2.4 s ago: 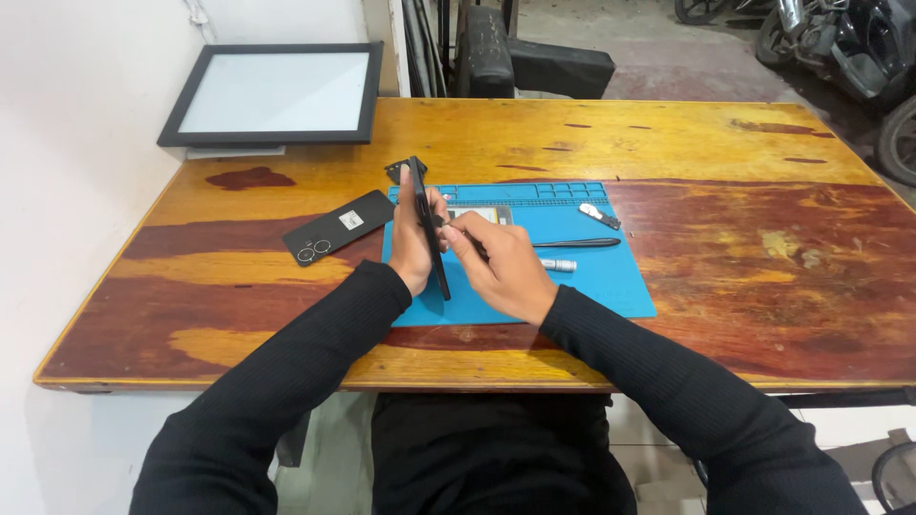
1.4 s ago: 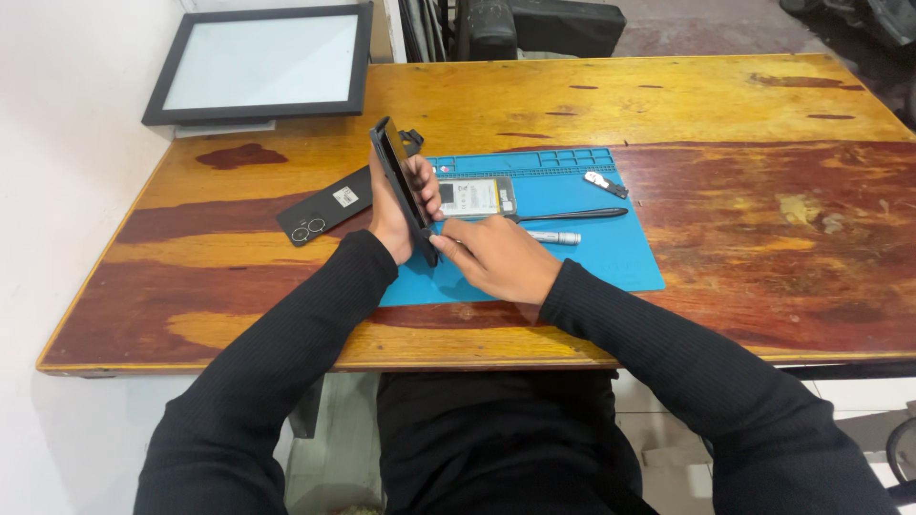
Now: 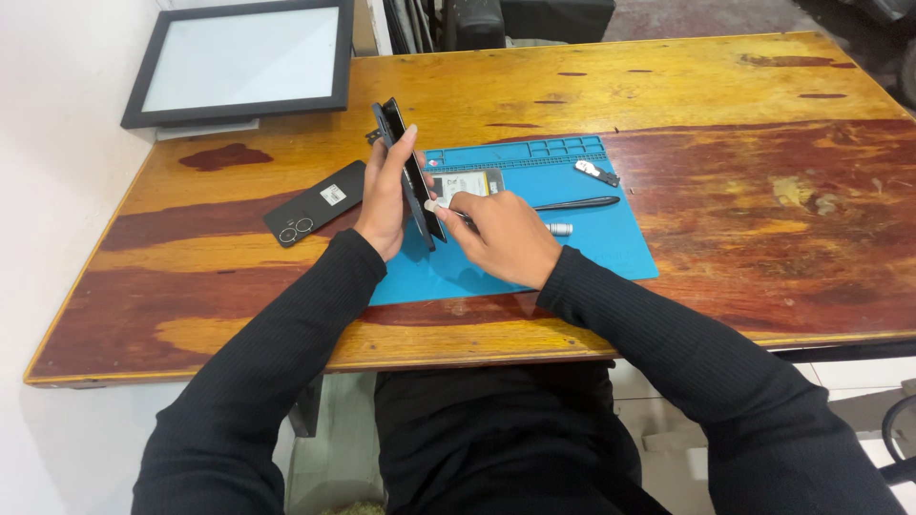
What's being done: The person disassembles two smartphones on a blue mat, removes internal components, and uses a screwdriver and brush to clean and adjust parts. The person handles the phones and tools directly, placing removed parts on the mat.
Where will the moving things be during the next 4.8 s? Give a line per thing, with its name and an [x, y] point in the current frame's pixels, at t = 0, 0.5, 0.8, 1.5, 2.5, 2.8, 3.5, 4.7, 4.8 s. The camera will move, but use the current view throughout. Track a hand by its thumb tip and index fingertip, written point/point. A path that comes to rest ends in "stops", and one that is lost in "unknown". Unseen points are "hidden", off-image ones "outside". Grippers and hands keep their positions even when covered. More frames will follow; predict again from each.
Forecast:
black smartphone with exposed battery: [409, 175] [409, 173] [413, 175] [432, 188] [433, 189] [434, 190] [437, 191] [431, 185] [431, 185]
small metal pry tool: [441, 209] [452, 210] [457, 192] [458, 174] stops
left hand: [408, 135]/[412, 147] [410, 130]/[412, 150] [395, 133]/[413, 148] [427, 160]/[433, 163] [430, 159]/[437, 164] [426, 155]/[438, 162] [435, 162]/[438, 161] [424, 149]/[436, 151] [423, 151]/[435, 159]
right hand: [441, 213]/[454, 224] [447, 211]/[456, 223] [452, 193]/[459, 201] [462, 178]/[463, 186] [462, 180]/[467, 191] [460, 183]/[475, 198] [449, 193]/[463, 196] [457, 184]/[465, 200] [459, 183]/[466, 200]

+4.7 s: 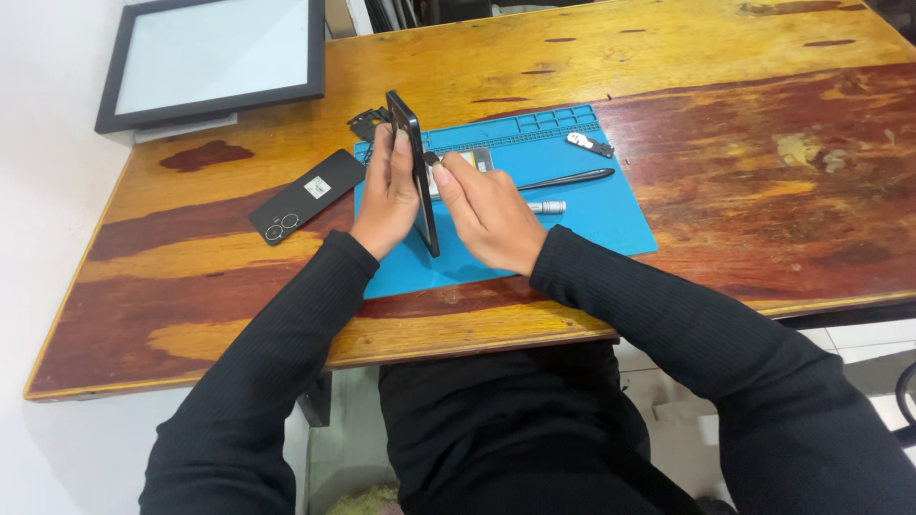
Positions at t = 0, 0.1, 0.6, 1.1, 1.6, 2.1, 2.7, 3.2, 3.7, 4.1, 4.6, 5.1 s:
black smartphone with exposed battery: [415, 175] [415, 173] [417, 173] [411, 170] [414, 171] [419, 167] [418, 168] [415, 164] [404, 160] [425, 174] [450, 179] [444, 190]
small metal pry tool: [437, 163] [438, 161] [439, 162] [436, 151] [435, 154] [449, 141] [451, 140] [444, 151] [444, 175] [458, 145] [470, 134] [462, 112]
left hand: [404, 137]/[418, 138] [403, 139]/[417, 146] [407, 140]/[419, 142] [394, 132]/[411, 139] [402, 135]/[411, 141] [416, 142]/[412, 135] [423, 142]/[419, 119] [411, 136]/[418, 130] [389, 122]/[408, 123] [417, 136]/[431, 131] [439, 153]/[451, 135] [438, 166]/[453, 150]
right hand: [439, 171]/[449, 188] [440, 171]/[450, 187] [441, 170]/[449, 191] [443, 155]/[449, 176] [444, 162]/[443, 178] [451, 148]/[448, 151] [453, 148]/[455, 157] [445, 160]/[455, 168] [422, 193]/[444, 181] [438, 165]/[456, 169] [455, 141]/[470, 156] [452, 125]/[465, 147]

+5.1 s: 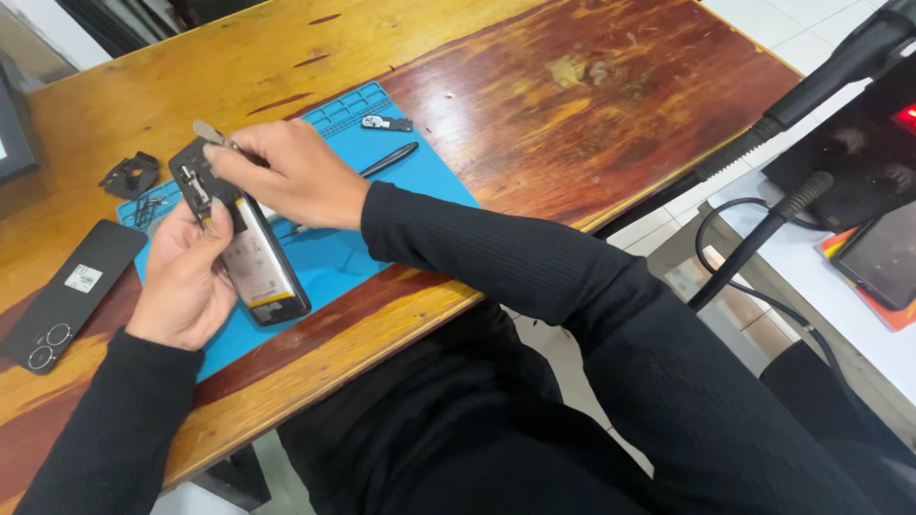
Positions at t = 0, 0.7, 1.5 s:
black smartphone with exposed battery: [240, 232] [212, 244] [208, 239]
small metal pry tool: [219, 140] [303, 147] [266, 165]
left hand: [221, 208]/[234, 184] [190, 205]/[197, 195] [147, 194]/[180, 194]
right hand: [210, 159]/[245, 176] [306, 161]/[308, 152] [286, 175]/[282, 167]

